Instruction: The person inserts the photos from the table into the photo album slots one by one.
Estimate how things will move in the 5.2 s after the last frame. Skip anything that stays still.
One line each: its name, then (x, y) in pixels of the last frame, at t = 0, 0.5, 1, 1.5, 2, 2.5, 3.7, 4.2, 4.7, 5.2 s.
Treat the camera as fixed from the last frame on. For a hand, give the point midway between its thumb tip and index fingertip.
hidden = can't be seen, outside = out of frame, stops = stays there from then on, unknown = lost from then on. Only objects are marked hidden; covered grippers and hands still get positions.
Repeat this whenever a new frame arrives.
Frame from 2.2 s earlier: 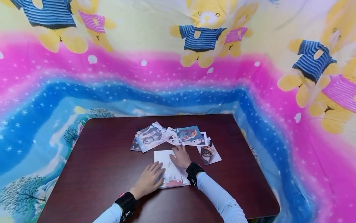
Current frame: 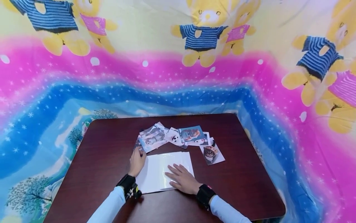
pale photo of a fluffy gray pet: (153, 139) (153, 139) (153, 137) (143, 132) (160, 153) (162, 156) (169, 135) (170, 134) (169, 141) (169, 141)
left hand: (142, 151) (142, 147) (142, 142) (132, 135) (147, 153) (153, 154) (171, 166) stops
right hand: (167, 179) (168, 179) (168, 179) (167, 171) (168, 153) (173, 154) (177, 136) (178, 137) (175, 134) (173, 133)

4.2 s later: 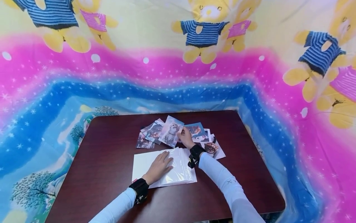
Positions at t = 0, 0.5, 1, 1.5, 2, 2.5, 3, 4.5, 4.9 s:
pale photo of a fluffy gray pet: (171, 131) (170, 138) (170, 138) (170, 138) (171, 138) (170, 139) (170, 144) (171, 165) (165, 162)
left hand: (173, 163) (173, 163) (173, 162) (173, 162) (173, 161) (171, 160) (171, 161) (172, 179) (165, 161)
right hand: (179, 134) (176, 131) (174, 130) (174, 129) (177, 130) (177, 132) (174, 133) (173, 152) (168, 146)

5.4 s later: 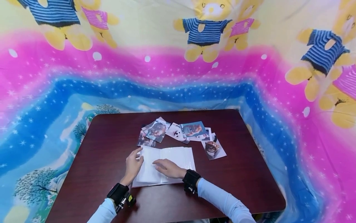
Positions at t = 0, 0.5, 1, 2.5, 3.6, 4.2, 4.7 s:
dark photo of a brown pet: (156, 131) (156, 131) (156, 131) (154, 131) (157, 153) (166, 149) (168, 153)
left hand: (143, 152) (142, 160) (147, 155) (142, 134) (152, 136) (155, 143) (160, 152)
right hand: (154, 165) (164, 167) (179, 162) (179, 162) (164, 145) (169, 149) (175, 145)

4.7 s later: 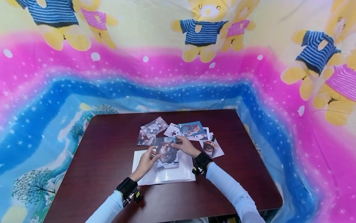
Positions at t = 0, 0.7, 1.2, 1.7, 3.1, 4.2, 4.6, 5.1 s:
dark photo of a brown pet: (167, 152) (168, 132) (170, 131) (171, 130) (171, 143) (171, 161) (171, 162) (160, 158)
left hand: (158, 152) (173, 159) (173, 160) (173, 160) (173, 161) (176, 174) (176, 173) (160, 148)
right hand: (173, 145) (175, 127) (178, 127) (179, 127) (173, 132) (172, 148) (173, 147) (165, 150)

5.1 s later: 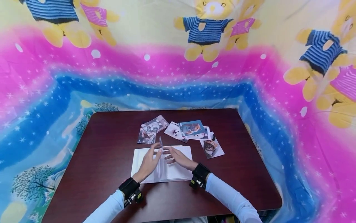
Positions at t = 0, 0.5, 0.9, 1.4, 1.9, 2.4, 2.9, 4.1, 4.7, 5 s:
photo of a gray and white kitten: (155, 126) (155, 126) (155, 126) (155, 126) (155, 126) (155, 125) (156, 125) (152, 127) (155, 142) (160, 149)
left hand: (161, 147) (141, 152) (140, 158) (146, 159) (148, 138) (148, 133) (149, 133) (142, 129) (145, 134) (150, 136)
right hand: (166, 149) (156, 166) (167, 161) (178, 160) (178, 161) (178, 161) (178, 161) (177, 161) (171, 146) (168, 152)

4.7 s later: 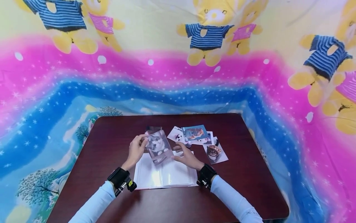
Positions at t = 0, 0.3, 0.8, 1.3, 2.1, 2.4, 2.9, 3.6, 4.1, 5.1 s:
photo of a gray and white kitten: (159, 147) (163, 153) (167, 160) (174, 148) (173, 134) (173, 137) (175, 141) (174, 152) (174, 156) (175, 166)
left hand: (148, 138) (153, 140) (159, 153) (162, 164) (176, 169) stops
right hand: (174, 151) (171, 156) (175, 153) (182, 138) (184, 130) (184, 132) (181, 131) (176, 139) (177, 147) (178, 151)

